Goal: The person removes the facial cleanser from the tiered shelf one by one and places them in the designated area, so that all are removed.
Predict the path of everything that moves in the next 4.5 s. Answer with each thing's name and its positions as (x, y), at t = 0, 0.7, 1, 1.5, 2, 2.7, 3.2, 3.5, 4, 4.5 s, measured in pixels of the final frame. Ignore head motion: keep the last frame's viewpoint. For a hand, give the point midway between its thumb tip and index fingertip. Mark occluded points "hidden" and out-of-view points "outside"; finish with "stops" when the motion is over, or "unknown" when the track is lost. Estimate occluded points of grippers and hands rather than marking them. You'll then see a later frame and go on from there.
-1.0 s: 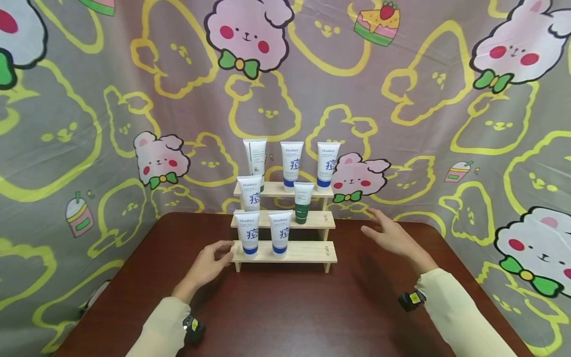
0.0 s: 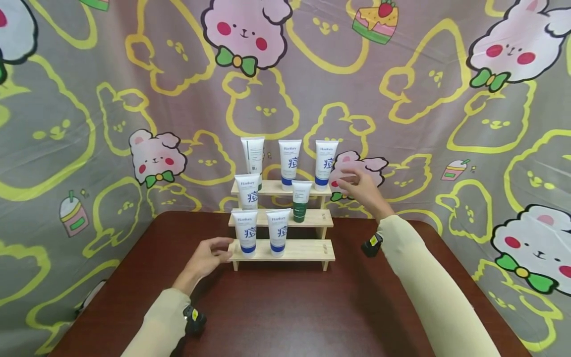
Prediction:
white cleanser tube with blue band: (326, 162) (325, 163) (325, 164) (332, 163) (342, 161) (349, 175) (355, 193) (356, 203) (358, 221) (357, 235)
right hand: (340, 176) (327, 170) (326, 172) (331, 171) (340, 168) (351, 181) (358, 198) (360, 206) (361, 224) (361, 238)

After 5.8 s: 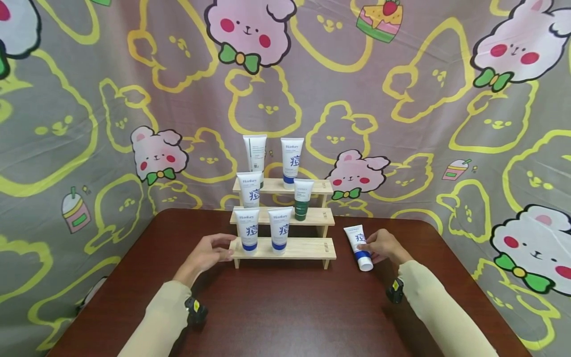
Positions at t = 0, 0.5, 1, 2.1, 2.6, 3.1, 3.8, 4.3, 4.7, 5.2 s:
right hand: (362, 248) (363, 249) (363, 251) (363, 218) (349, 191) (330, 173) (306, 160) (301, 155) (298, 155) (296, 157)

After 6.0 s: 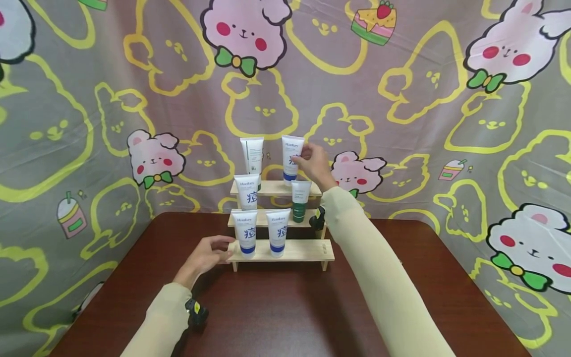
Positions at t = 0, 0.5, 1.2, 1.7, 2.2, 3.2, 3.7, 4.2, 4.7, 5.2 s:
white cleanser tube with blue band: (291, 160) (305, 148) (327, 140) (344, 144) (354, 154) (364, 184) (368, 193) (370, 204) (373, 213) (373, 220)
right hand: (295, 155) (310, 142) (332, 133) (349, 136) (359, 145) (369, 175) (371, 186) (374, 195) (375, 204) (374, 210)

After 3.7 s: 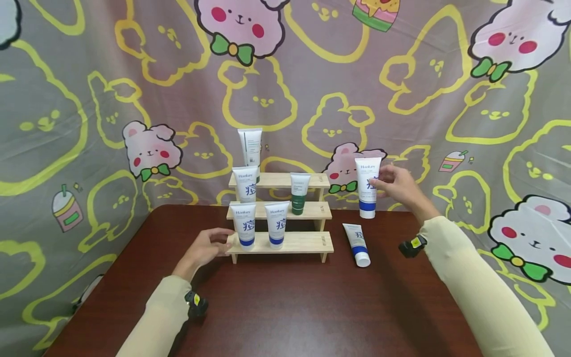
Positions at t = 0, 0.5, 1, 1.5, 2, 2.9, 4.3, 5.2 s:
white cleanser tube with blue band: (368, 186) (370, 197) (372, 206) (373, 213) (374, 220) (376, 232) (378, 235) (379, 241)
right hand: (371, 178) (374, 188) (375, 197) (373, 203) (375, 211) (378, 223) (382, 225) (383, 230)

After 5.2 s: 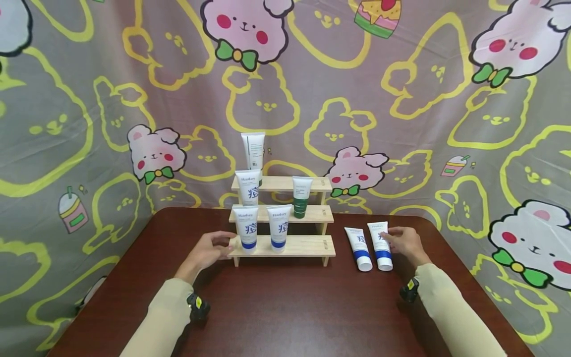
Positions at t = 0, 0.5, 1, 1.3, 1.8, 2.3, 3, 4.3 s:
right hand: (385, 234) (384, 237) (384, 238) (385, 240) (388, 242) (387, 242) (385, 223) (355, 184)

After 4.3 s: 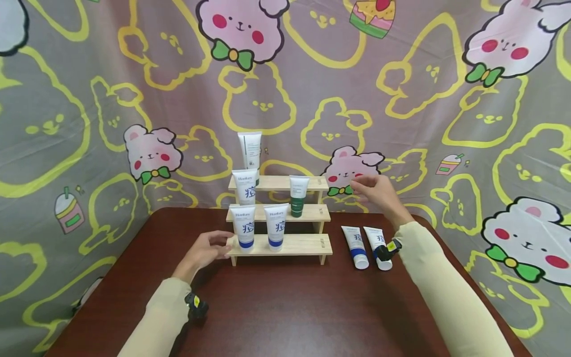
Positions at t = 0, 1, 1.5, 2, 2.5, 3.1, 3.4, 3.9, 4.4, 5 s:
tall white cleanser tube with green cap: (251, 157) (251, 157) (251, 157) (251, 157) (251, 157) (250, 157) (253, 158) (255, 158) (262, 150) (270, 145)
right hand: (352, 182) (321, 161) (303, 153) (282, 147) (262, 148) (256, 147) (254, 149) (256, 148) (264, 140) (270, 133)

